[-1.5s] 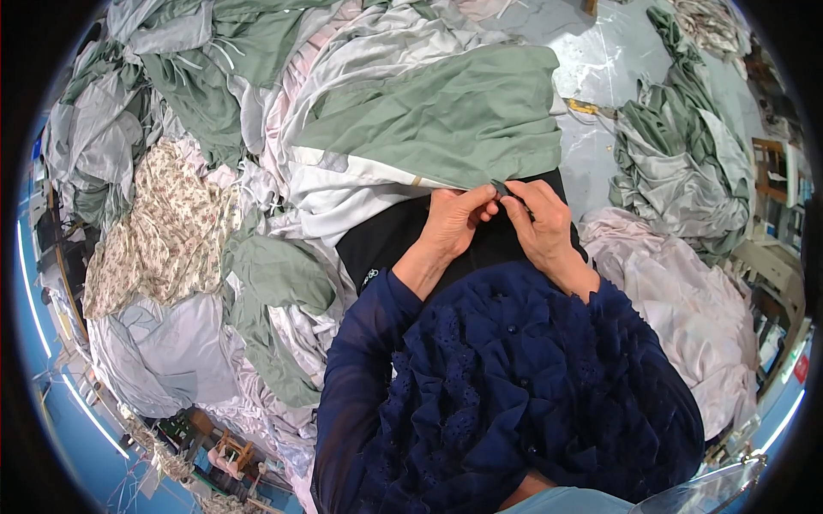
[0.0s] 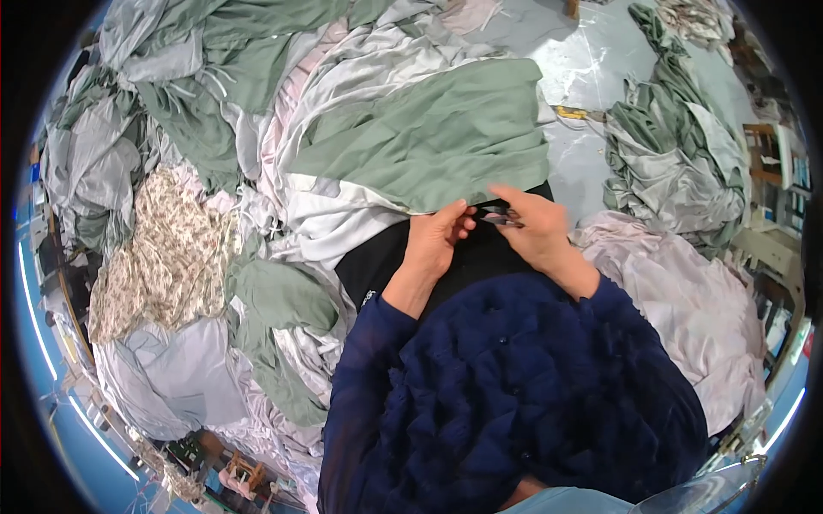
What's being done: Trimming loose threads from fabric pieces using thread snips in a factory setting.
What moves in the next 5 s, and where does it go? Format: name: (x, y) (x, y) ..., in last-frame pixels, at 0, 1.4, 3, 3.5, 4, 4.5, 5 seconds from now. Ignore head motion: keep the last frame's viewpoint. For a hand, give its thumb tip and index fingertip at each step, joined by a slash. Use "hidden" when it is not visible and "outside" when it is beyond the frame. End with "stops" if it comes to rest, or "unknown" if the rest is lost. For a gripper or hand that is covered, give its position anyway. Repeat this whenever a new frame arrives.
black thread snips: (502, 216) (465, 209) (584, 139) (577, 127) (574, 116) (560, 115) (545, 122)
green and grey fabric cover: (399, 144) (428, 125) (465, 98) (440, 98) (425, 98) (408, 101) (397, 115)
left hand: (461, 203)/(462, 200) (438, 205)/(438, 200) (534, 143)/(527, 153) (532, 142)/(521, 147) (539, 140)/(524, 144) (520, 107)/(517, 117) (519, 118)/(516, 130)
right hand: (497, 218)/(491, 190) (474, 213)/(470, 189) (560, 135)/(563, 148) (551, 127)/(556, 139) (547, 120)/(551, 124) (530, 121)/(536, 115) (534, 125)/(536, 123)

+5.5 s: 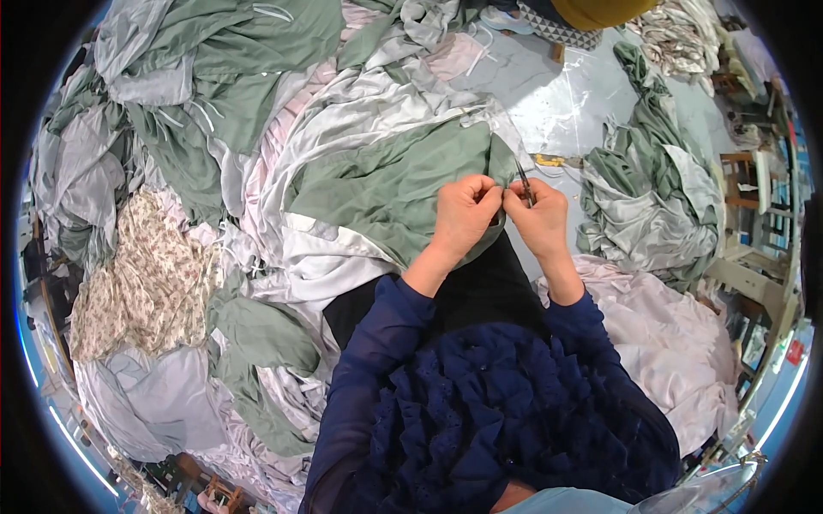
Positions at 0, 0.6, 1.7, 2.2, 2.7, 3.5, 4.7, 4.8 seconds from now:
black thread snips: (526, 188) (526, 173) (514, 76) (517, 60) (512, 53) (516, 57) (530, 83) (531, 81)
green and grey fabric cover: (383, 184) (383, 184) (362, 155) (373, 140) (380, 124) (399, 114) stops
left hand: (498, 190)/(496, 199) (494, 180)/(490, 189) (484, 76)/(482, 78) (478, 59)/(479, 65) (484, 51)/(483, 56) stops
right hand: (509, 193)/(513, 192) (511, 183)/(509, 189) (490, 81)/(492, 84) (500, 64)/(500, 74) (492, 58)/(493, 63) (502, 61)/(507, 75) (516, 78)/(509, 85) (517, 76)/(510, 82)

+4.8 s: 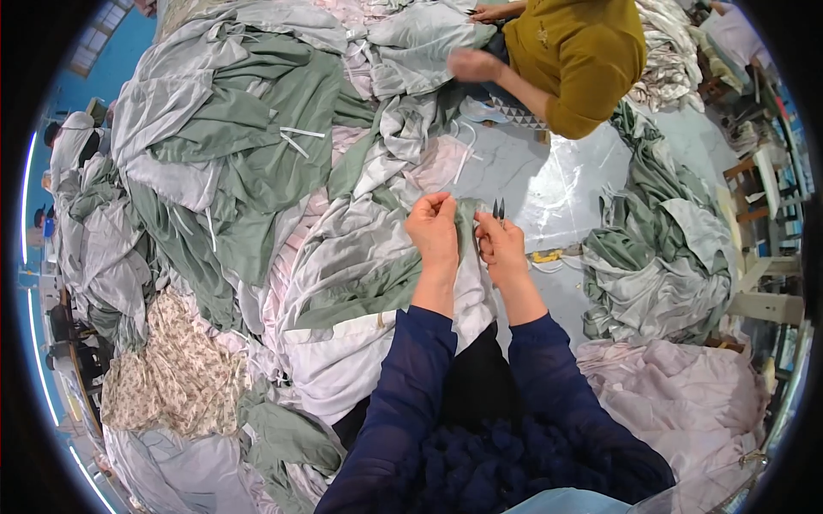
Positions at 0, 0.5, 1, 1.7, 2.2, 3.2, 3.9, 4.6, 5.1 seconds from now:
black thread snips: (499, 215) (508, 251) (514, 292) (512, 318) (513, 320) (507, 328) (512, 361) (492, 313) (504, 312)
green and grey fabric cover: (370, 285) (367, 282) (371, 279) (376, 288) (381, 290) (361, 297) (382, 331) (380, 333) (374, 335)
left hand: (451, 197)/(448, 194) (459, 196)/(456, 192) (480, 205)/(478, 207) (491, 250)/(481, 242) (501, 262)/(486, 220) (417, 298)/(401, 310) (454, 383)/(450, 387) (474, 386)/(461, 381) (449, 327)/(451, 331)
right hand: (482, 215)/(478, 220) (500, 241)/(495, 243) (508, 284)/(500, 289) (500, 318)/(489, 323) (501, 319)/(488, 324) (490, 327)/(479, 323) (489, 369)/(493, 362) (476, 317)/(480, 329) (480, 321)/(485, 323)

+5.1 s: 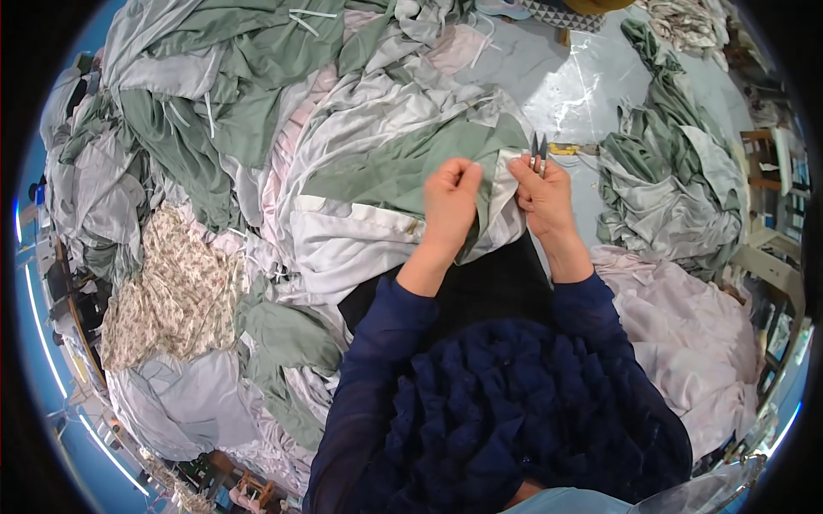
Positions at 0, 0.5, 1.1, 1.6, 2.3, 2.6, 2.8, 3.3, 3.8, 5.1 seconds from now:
black thread snips: (539, 155) (559, 142) (595, 125) (598, 116) (579, 115) (559, 147) hidden hidden hidden (525, 181)
green and grey fabric cover: (392, 177) (394, 167) (395, 168) (418, 138) (414, 136) (429, 144) (432, 146) (428, 143) (429, 146) (389, 178)
left hand: (478, 168)/(479, 174) (495, 166)/(489, 176) (474, 161)/(471, 165) (481, 152)/(477, 157) (535, 116)/(526, 111) (546, 149)/(544, 144) (537, 163)/(543, 153) (531, 158)/(537, 141) (487, 167)/(481, 155) (467, 234)/(467, 231)
right hand: (513, 164)/(517, 168) (534, 144)/(539, 151) (580, 118)/(579, 121) (580, 107)/(578, 112) (562, 109)/(564, 114) (567, 127)/(550, 128) (561, 132)/(537, 128) (555, 131)/(541, 126) (551, 135)/(550, 130) (506, 179)/(498, 181)

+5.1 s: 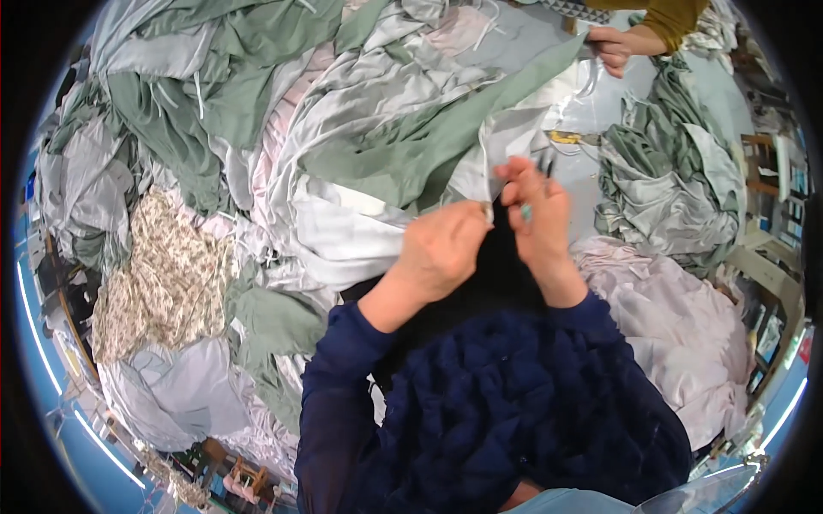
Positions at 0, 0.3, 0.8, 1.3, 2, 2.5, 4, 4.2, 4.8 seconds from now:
black thread snips: (543, 172) (558, 183) (566, 215) (548, 231) (538, 223) (537, 220) (567, 131) (597, 95) outside
green and grey fabric cover: (399, 161) (409, 161) (440, 147) (477, 136) (459, 123) (452, 131) (455, 70) (434, 61) outside
left hand: (480, 225)/(481, 223) (515, 220)/(517, 213) (526, 152)/(527, 132) (528, 149)/(521, 122) (517, 121)/(507, 93) (526, 114)/(519, 88) (538, 35)/(547, 31) outside outside
right hand: (522, 169)/(513, 170) (525, 186)/(527, 183) (539, 212)/(543, 216) (526, 225)/(533, 234) (516, 219)/(524, 224) (514, 216)/(521, 224) (537, 118)/(543, 123) (567, 79)/(573, 84) outside

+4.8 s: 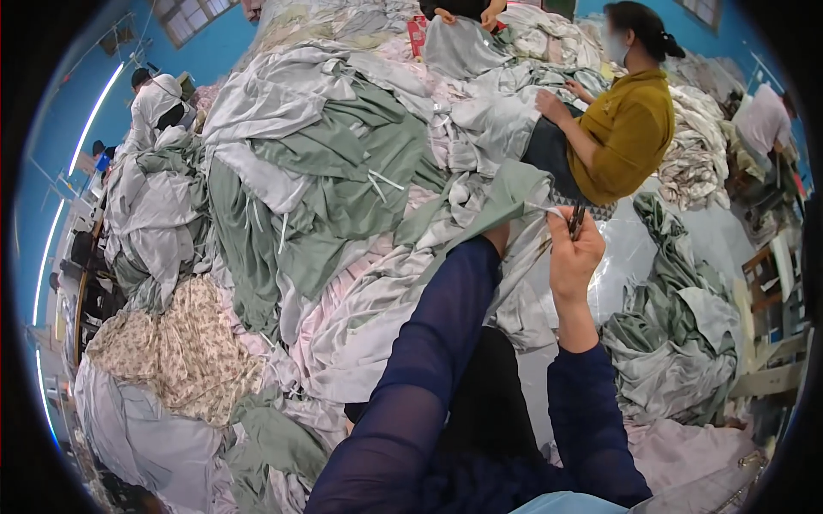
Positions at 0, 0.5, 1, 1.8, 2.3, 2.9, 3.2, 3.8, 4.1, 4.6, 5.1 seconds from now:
black thread snips: (575, 222) (540, 112) (499, 179) (497, 219) (503, 224) (467, 219) (515, 220) hidden hidden hidden hidden
green and grey fabric cover: (469, 225) (466, 226) (461, 196) (451, 182) (461, 192) (395, 151) (443, 210) (462, 217) (492, 196) stops
left hand: (508, 193)/(514, 188) (479, 135)/(495, 144) (483, 98)/(486, 86) (490, 70)/(494, 68) (472, 67)/(481, 67) (464, 54)/(471, 59) (483, 125)/(479, 134) (436, 354)/(435, 355) (524, 362)/(525, 337) (541, 351)/(542, 336) (554, 352)/(559, 338)
right hand: (554, 213)/(554, 216) (518, 114)/(519, 119) (475, 175)/(477, 172) (487, 215)/(484, 215) (492, 215)/(485, 226) (483, 206)/(481, 224) (507, 210)/(501, 225) (508, 205)/(496, 216) (550, 263)/(540, 265) (617, 365)/(617, 363) (642, 340)/(644, 337)

